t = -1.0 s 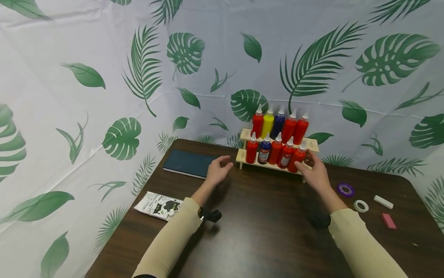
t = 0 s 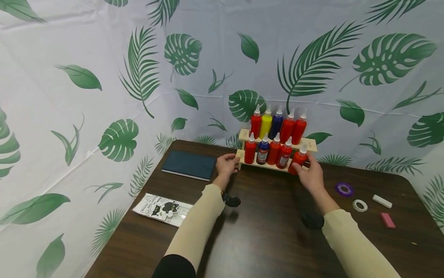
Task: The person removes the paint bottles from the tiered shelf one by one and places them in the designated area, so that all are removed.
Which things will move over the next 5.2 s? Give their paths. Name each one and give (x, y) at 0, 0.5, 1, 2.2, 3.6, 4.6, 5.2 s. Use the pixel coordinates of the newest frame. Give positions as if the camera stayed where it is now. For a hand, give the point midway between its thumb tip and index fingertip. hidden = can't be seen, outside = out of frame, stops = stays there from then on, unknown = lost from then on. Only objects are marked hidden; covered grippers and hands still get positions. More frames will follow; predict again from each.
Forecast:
red paint bottle: (298, 161) (316, 181) (312, 187) (309, 184) stops
red paint bottle with label: (284, 155) (284, 155) (284, 155) (284, 155) (323, 200) (323, 198) (321, 196)
right hand: (300, 157) (319, 176) (316, 182) (289, 147) (327, 192) (329, 186) (294, 148)

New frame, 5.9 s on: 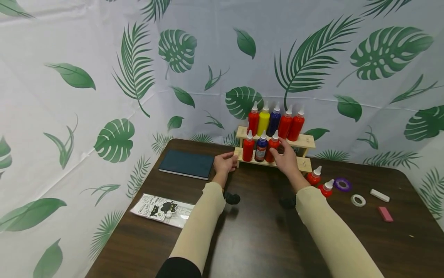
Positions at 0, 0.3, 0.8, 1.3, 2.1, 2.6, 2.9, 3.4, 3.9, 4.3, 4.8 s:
red paint bottle: (272, 148) (274, 151) (291, 160) (327, 206) (332, 212) (328, 209) stops
blue paint bottle with label: (261, 148) (261, 148) (261, 148) (261, 148) (261, 148) (261, 148) (261, 148) (260, 148) (264, 149) (283, 168) (326, 218)
right hand: (277, 143) (278, 144) (296, 155) (334, 201) (342, 206) (334, 177) (284, 154) (264, 142) (266, 144) (287, 163) (331, 213)

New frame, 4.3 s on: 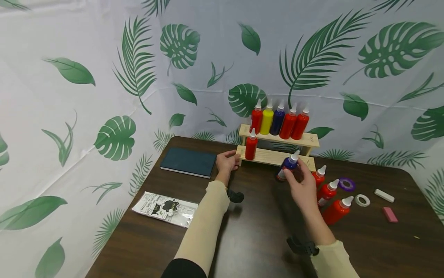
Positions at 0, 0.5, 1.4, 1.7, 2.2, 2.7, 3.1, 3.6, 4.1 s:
blue paint bottle with label: (287, 168) (331, 218) (349, 226) stops
red paint bottle: (250, 147) (250, 147) (250, 147) (250, 147) (250, 147) (250, 147) (251, 146) (251, 147) (272, 162)
right hand: (292, 162) (336, 214) (356, 221) (360, 220) (343, 193) (270, 151) (258, 139) (252, 140) (275, 155)

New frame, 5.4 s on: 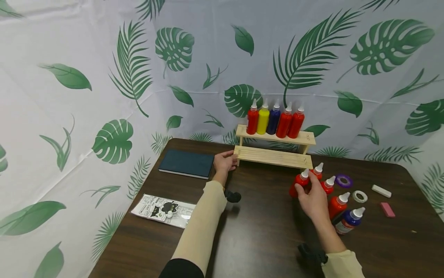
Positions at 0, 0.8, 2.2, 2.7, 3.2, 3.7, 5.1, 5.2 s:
red paint bottle: (296, 124) (296, 124) (313, 128) (327, 169) (313, 193) (308, 195) (305, 199) (305, 199)
right hand: (304, 177) (304, 125) (321, 117) (335, 160) (318, 187) (313, 189) (293, 129) (290, 124)

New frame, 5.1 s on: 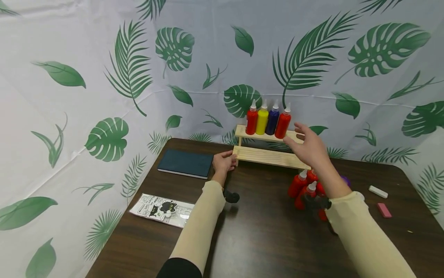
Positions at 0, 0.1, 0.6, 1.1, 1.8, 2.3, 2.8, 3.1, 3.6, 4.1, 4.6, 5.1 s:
red paint bottle: (282, 124) (282, 124) (283, 123) (285, 125) (290, 149) (314, 199) (316, 207) (315, 208) stops
right hand: (292, 130) (289, 124) (286, 117) (290, 120) (298, 139) (320, 193) (321, 202) (321, 204) (324, 201) (323, 154) (281, 119) (280, 111)

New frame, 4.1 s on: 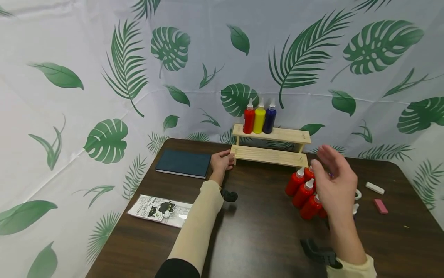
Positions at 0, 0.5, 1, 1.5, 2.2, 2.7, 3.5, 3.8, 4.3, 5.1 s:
blue paint bottle: (269, 119) (269, 119) (269, 119) (271, 123) (284, 144) (318, 192) (326, 219) stops
right hand: (319, 152) (277, 118) (276, 109) (275, 115) (295, 133) (327, 184) (332, 214) (330, 215) (330, 212) (315, 177)

